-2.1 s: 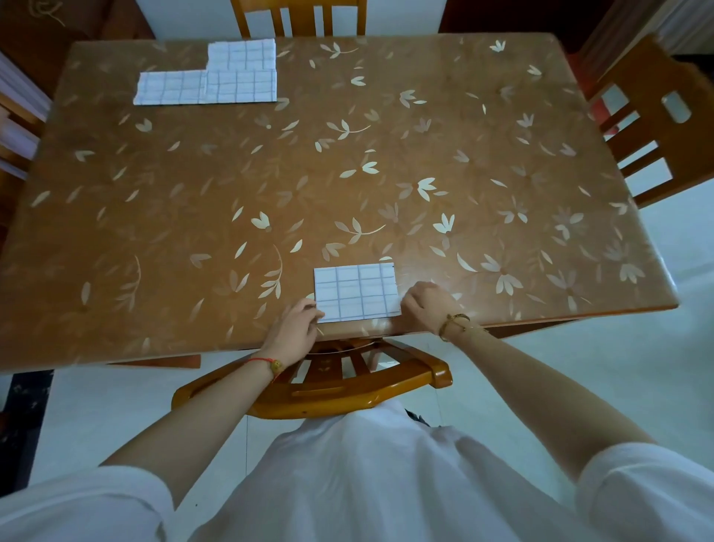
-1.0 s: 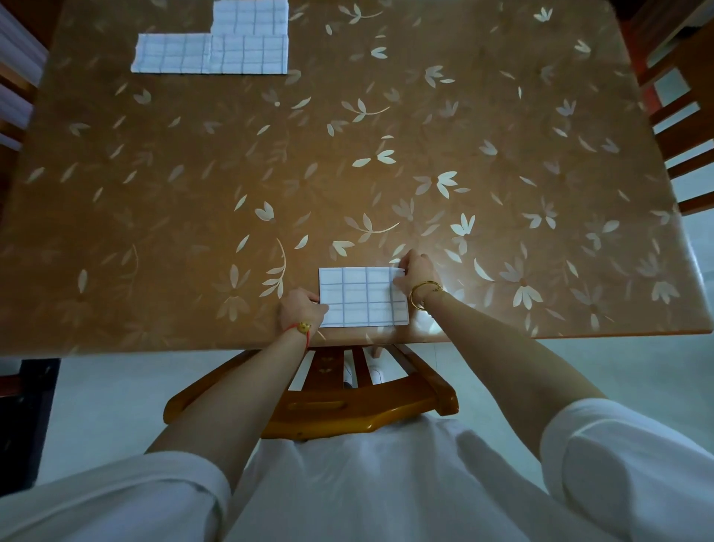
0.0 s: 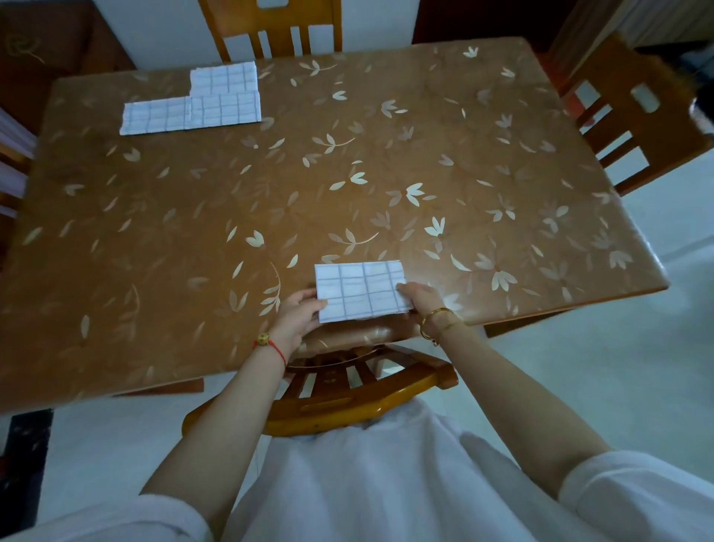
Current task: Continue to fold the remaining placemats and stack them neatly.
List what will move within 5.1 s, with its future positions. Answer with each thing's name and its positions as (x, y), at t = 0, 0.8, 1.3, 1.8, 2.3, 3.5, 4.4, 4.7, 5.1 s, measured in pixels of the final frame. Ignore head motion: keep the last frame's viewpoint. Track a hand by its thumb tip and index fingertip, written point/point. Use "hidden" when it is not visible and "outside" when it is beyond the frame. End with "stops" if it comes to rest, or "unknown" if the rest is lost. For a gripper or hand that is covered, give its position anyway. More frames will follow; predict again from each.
folded white placemat with blue checks: (361, 291) (553, 354) outside outside outside outside outside outside outside
left hand: (325, 306)/(319, 296) (503, 334)/(506, 323) (686, 415)/(694, 401) outside outside outside outside outside outside
right hand: (396, 288)/(394, 291) (592, 387)/(585, 387) outside outside outside outside outside outside outside

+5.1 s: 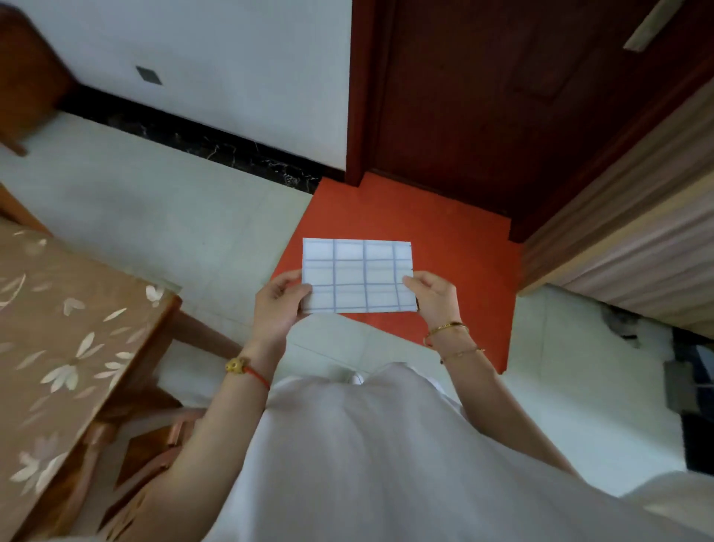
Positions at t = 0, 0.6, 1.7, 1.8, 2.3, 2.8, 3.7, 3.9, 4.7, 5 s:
folded white placemat with blue checks: (358, 276) (302, 198) (102, 90) (77, 75) outside outside outside outside outside outside
left hand: (308, 289)/(312, 276) (260, 212)/(261, 205) (70, 104)/(61, 94) (46, 88)/(38, 79) outside outside outside outside outside outside
right hand: (403, 279)/(401, 282) (337, 186)/(335, 186) (124, 64)/(123, 65) (96, 47)/(97, 49) (5, 5)/outside outside outside outside outside outside

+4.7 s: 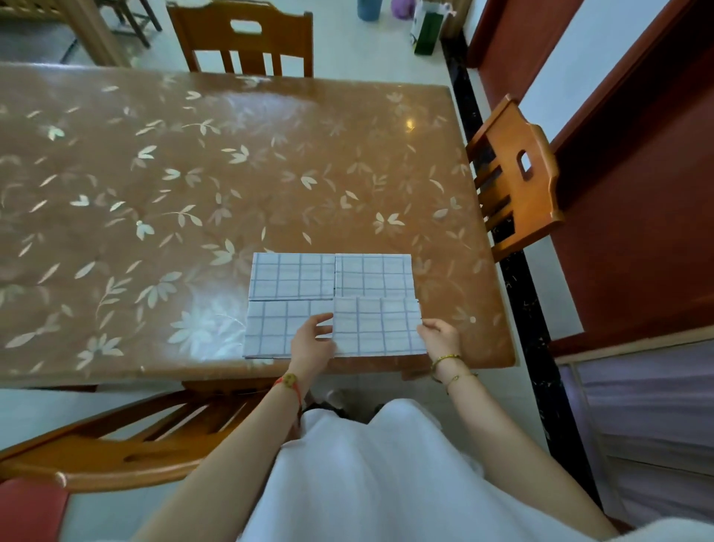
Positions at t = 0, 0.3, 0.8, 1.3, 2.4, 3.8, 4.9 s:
left hand: (333, 346)/(330, 318) (331, 347)/(336, 320) (328, 339)/(330, 317) (253, 299)/(241, 286) (251, 310)/(248, 301) (328, 299)/(332, 281) (323, 312)/(329, 297)
right hand: (420, 328)/(417, 323) (419, 331)/(416, 327) (420, 330)/(413, 324) (345, 286)/(341, 288) (345, 306)/(349, 319) (423, 287)/(417, 293) (418, 309)/(420, 312)

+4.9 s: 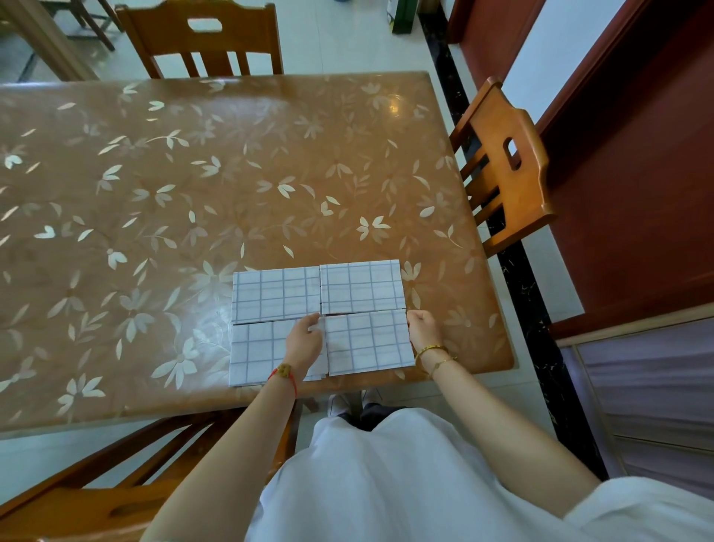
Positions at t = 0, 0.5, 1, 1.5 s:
left hand: (310, 333)/(316, 314) (315, 347)/(316, 330) (255, 328)/(248, 306) (238, 321)/(231, 306)
right hand: (410, 320)/(411, 325) (413, 330)/(403, 330) (418, 309)/(417, 304) (401, 301)/(394, 312)

